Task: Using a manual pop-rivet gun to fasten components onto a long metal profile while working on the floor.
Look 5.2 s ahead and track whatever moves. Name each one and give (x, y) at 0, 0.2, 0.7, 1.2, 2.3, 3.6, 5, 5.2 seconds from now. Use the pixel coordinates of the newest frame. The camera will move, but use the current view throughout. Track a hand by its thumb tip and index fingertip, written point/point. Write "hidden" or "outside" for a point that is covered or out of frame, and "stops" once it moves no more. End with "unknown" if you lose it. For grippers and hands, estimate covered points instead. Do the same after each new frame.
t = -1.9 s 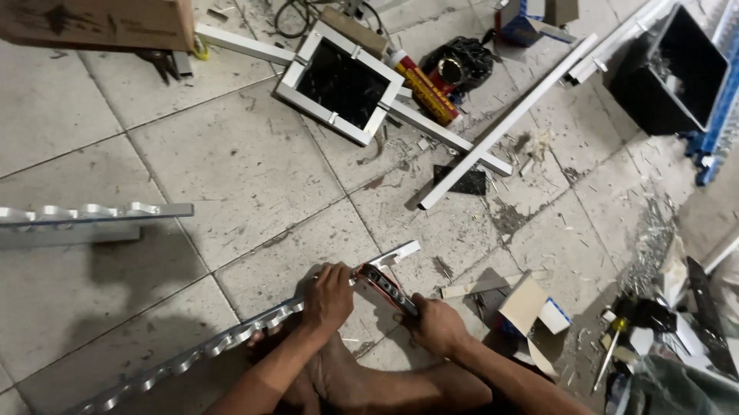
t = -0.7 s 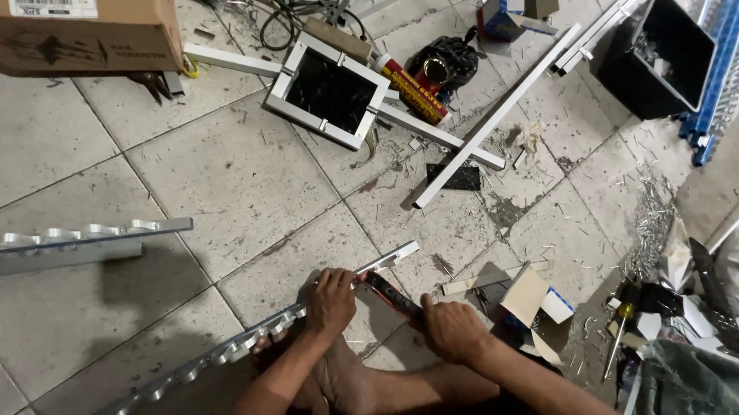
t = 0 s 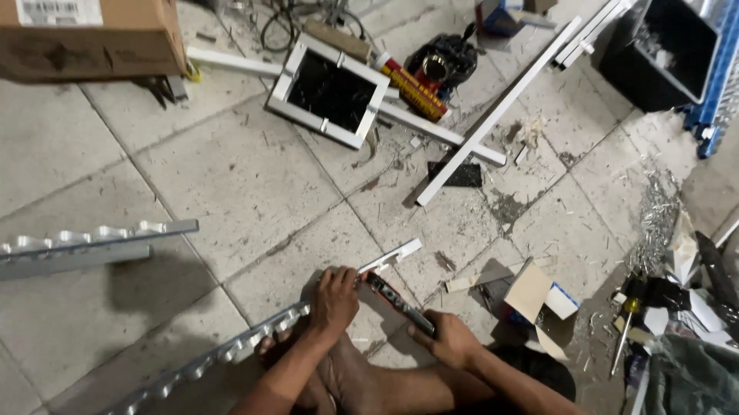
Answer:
orange and black pop-rivet gun: (398, 302) (397, 300) (414, 288) (494, 337) (409, 380) (351, 369) (432, 321) (478, 286)
long aluminium profile with wavy strip: (245, 341) (242, 338) (247, 339) (278, 367) stops
small metal pop rivet: hidden hidden hidden hidden hidden (439, 346) hidden (454, 231)
left hand: (346, 286)/(352, 282) (347, 287)/(351, 279) (354, 281)/(353, 275) (404, 361)/(400, 304) (423, 397)/(443, 364) (363, 382)/(381, 339) (407, 347)/(400, 316) (378, 304)/(367, 272)
right hand: (409, 330)/(422, 337) (406, 331)/(421, 338) (424, 319)/(433, 318) (521, 370)/(524, 338) (546, 325)/(555, 325) (446, 351)/(442, 341) (426, 348)/(420, 342) (460, 305)/(459, 308)

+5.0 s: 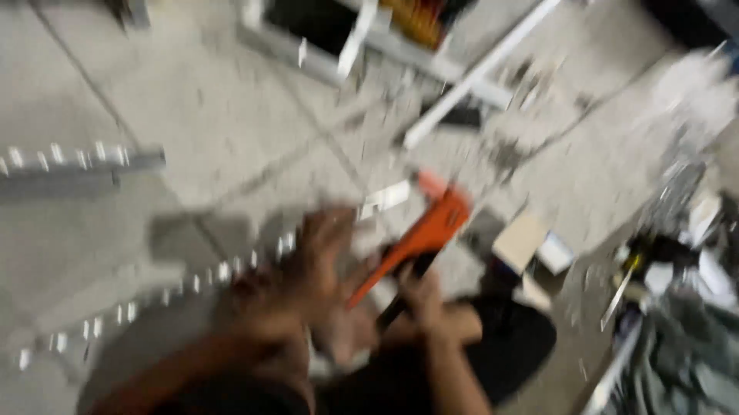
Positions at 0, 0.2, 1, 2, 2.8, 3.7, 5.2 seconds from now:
orange and black pop-rivet gun: (418, 244) (469, 209) (401, 216) (404, 211) (412, 216) (419, 210) (406, 211)
long aluminium profile with wavy strip: (219, 274) (219, 274) (244, 247) (236, 242) (230, 227) (231, 219) (232, 237)
left hand: (373, 256)/(369, 225) (359, 219)/(349, 185) (359, 199)/(357, 193) (362, 201)/(359, 194) (361, 191)/(358, 189) stops
right hand: (408, 269)/(404, 263) (447, 227)/(446, 231) (414, 246)/(417, 235) (416, 244)/(422, 229) (428, 242)/(434, 237) (450, 234)/(460, 221) (425, 241)/(443, 240)

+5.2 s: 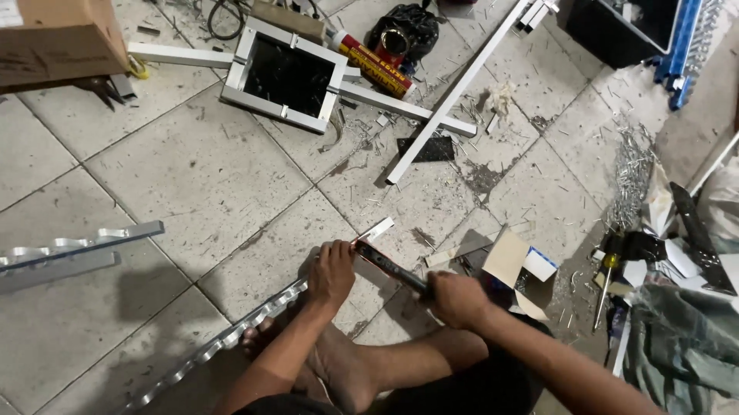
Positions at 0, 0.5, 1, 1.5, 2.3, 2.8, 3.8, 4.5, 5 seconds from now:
orange and black pop-rivet gun: (395, 271) (394, 266) (396, 267) (385, 274) (381, 271) (402, 258) (428, 260) (433, 246) (402, 267)
long aluminium profile with wavy strip: (234, 331) (208, 345) (197, 348) (208, 354) (194, 355) (198, 354) (110, 390) outside outside
left hand: (351, 252)/(346, 252) (344, 258)/(344, 246) (341, 258)/(343, 252) (342, 259)/(342, 250) (337, 261)/(338, 251) (340, 260)/(338, 248) (346, 272)/(346, 270) (149, 275)/(161, 237) outside
right hand: (418, 298)/(434, 293) (408, 300)/(418, 302) (416, 287)/(440, 293) (398, 298)/(416, 309) (392, 298)/(418, 309) (408, 292)/(418, 299) (427, 289)/(446, 282) (430, 273)/(448, 268) (363, 345)/(367, 355)

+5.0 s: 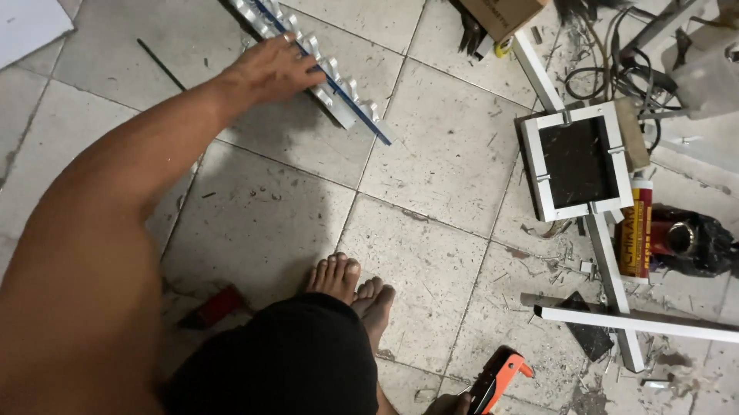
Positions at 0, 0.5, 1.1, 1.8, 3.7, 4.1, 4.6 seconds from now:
orange and black pop-rivet gun: (495, 384) (533, 412) outside outside hidden hidden hidden
long aluminium profile with wavy strip: (254, 17) (287, 8) (395, 144) stops
left hand: (290, 74)/(304, 74) (309, 52)/(316, 45) (423, 261)/(437, 250) (412, 402)/(418, 394) outside outside outside
right hand: (398, 381)/(388, 389) (428, 312)/(392, 287) outside outside outside outside outside

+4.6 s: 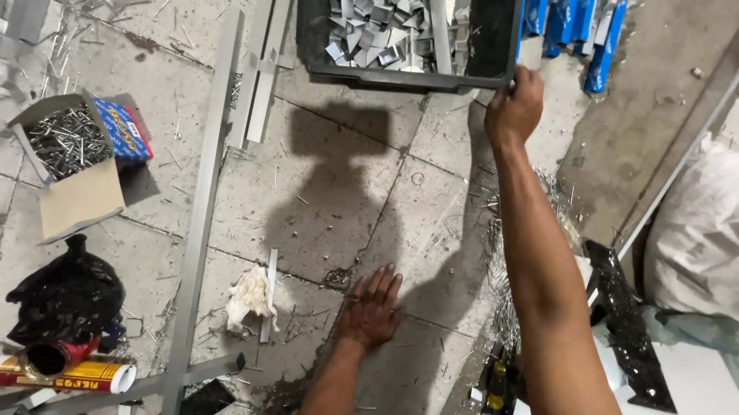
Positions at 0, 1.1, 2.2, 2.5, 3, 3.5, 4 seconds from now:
left hand: (403, 309)/(397, 275) (321, 410)/(298, 392) outside outside outside outside outside
right hand: (504, 86)/(506, 75) outside outside outside outside outside outside

